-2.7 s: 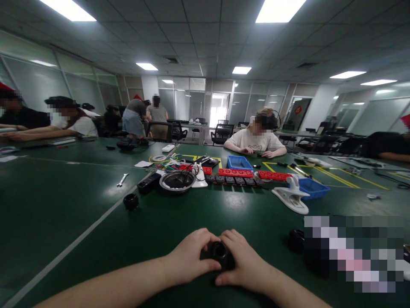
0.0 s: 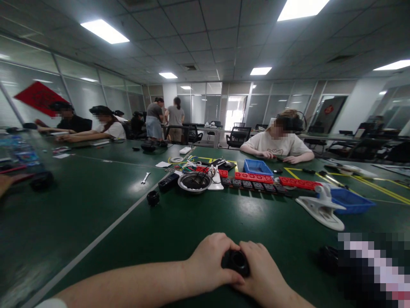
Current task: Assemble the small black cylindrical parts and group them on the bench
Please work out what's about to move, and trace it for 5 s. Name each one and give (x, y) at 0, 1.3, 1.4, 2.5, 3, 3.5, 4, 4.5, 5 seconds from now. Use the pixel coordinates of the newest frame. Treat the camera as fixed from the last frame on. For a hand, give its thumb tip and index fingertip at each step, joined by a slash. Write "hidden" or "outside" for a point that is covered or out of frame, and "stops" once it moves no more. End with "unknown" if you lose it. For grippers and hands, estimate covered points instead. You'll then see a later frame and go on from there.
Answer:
left hand: (244, 289)/(239, 254) (240, 285)/(240, 252) (240, 284)/(241, 250) (240, 286)/(240, 251) (236, 279)/(241, 249) (237, 280)/(241, 249) (240, 285)/(237, 253) (238, 288)/(244, 254) (236, 276)/(241, 248)
right hand: (232, 280)/(238, 261) (231, 288)/(232, 256) (236, 291)/(229, 255) (237, 284)/(236, 262) (241, 283)/(233, 261) (237, 283)/(233, 257) (230, 282)/(236, 263) (242, 290)/(239, 268) (240, 282)/(235, 258)

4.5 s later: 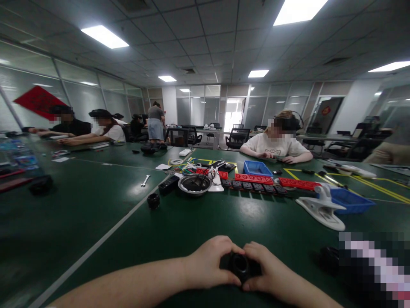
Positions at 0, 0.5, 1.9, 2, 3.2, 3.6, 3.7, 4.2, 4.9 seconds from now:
small black cylindrical part: (240, 265) (237, 257) (239, 259) stops
left hand: (241, 290)/(246, 256) (238, 278)/(243, 250) (237, 277)/(246, 249) (238, 278)/(245, 250) (241, 281)/(244, 254) (239, 278)/(241, 253) (239, 281)/(243, 256) (239, 280)/(238, 257) (240, 280)/(237, 256)
right hand: (245, 293)/(241, 270) (242, 284)/(237, 260) (246, 284)/(238, 260) (246, 284)/(240, 263) (245, 288)/(243, 268) (240, 291)/(236, 258) (245, 292)/(239, 265) (232, 289)/(241, 264) (232, 284)/(241, 263)

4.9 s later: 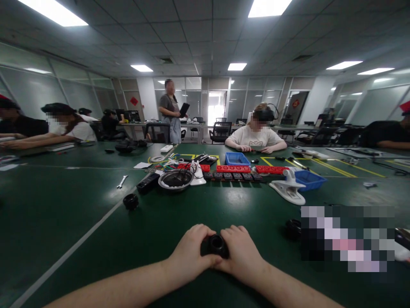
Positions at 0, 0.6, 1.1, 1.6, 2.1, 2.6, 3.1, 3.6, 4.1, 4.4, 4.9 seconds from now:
left hand: (218, 261)/(215, 240) (218, 259)/(219, 241) (218, 263)/(221, 245) (217, 258)/(221, 242) (217, 257)/(220, 241) (218, 260)/(223, 242) (220, 262)/(226, 244) (217, 257)/(221, 241) (217, 255)/(218, 239) (214, 258)/(225, 240) (214, 257)/(218, 241)
right hand: (212, 266)/(220, 246) (212, 266)/(223, 246) (221, 272)/(223, 251) (223, 271)/(220, 248) (216, 275)/(220, 244) (214, 268)/(222, 246) (227, 274)/(221, 252) (214, 273)/(221, 244) (213, 267)/(225, 249) (223, 272)/(220, 247) (213, 272)/(226, 249)

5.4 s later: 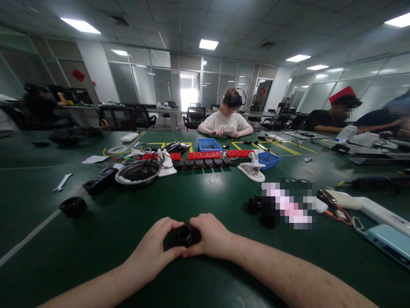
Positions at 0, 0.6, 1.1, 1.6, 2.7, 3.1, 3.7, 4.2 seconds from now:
right hand: (183, 257)/(192, 236) (187, 261)/(192, 238) (192, 259)/(189, 238) (185, 264)/(188, 233) (188, 259)/(191, 237) (187, 261)/(186, 233) (182, 267)/(188, 233) (182, 259)/(193, 234)

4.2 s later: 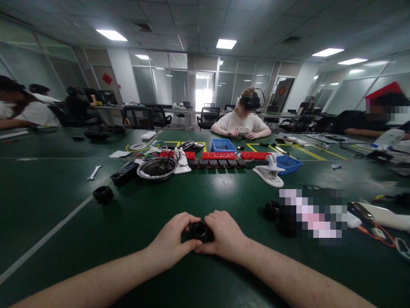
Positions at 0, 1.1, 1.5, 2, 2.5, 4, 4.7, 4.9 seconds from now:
left hand: (196, 243)/(201, 225) (196, 241)/(203, 222) (196, 240)/(203, 222) (198, 242)/(198, 227) (197, 244)/(203, 225) (181, 206)/(188, 215) (190, 212)/(186, 193) (188, 213)/(187, 194)
right hand: (196, 255)/(207, 233) (203, 254)/(205, 233) (200, 256)/(200, 228) (192, 253)/(205, 232) (198, 254)/(205, 234) (217, 205)/(218, 222) (220, 204)/(214, 202) (216, 209)/(214, 196)

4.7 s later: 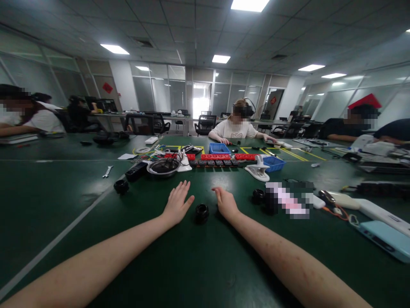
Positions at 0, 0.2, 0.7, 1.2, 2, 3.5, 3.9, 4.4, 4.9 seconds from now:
left hand: (194, 196)/(190, 183) (193, 196)/(191, 183) (193, 198)/(192, 185) (191, 194)/(188, 203) (200, 214)/(206, 196) (205, 218)/(210, 206) (203, 219)/(206, 208) (198, 220)/(209, 206) (202, 219)/(202, 209)
right hand: (216, 190)/(212, 190) (213, 194)/(212, 184) (213, 199)/(210, 189) (216, 191)/(218, 209) (210, 220)/(201, 196) (205, 229)/(203, 213) (200, 229)/(205, 214) (208, 227)/(202, 214) (197, 228)/(206, 214)

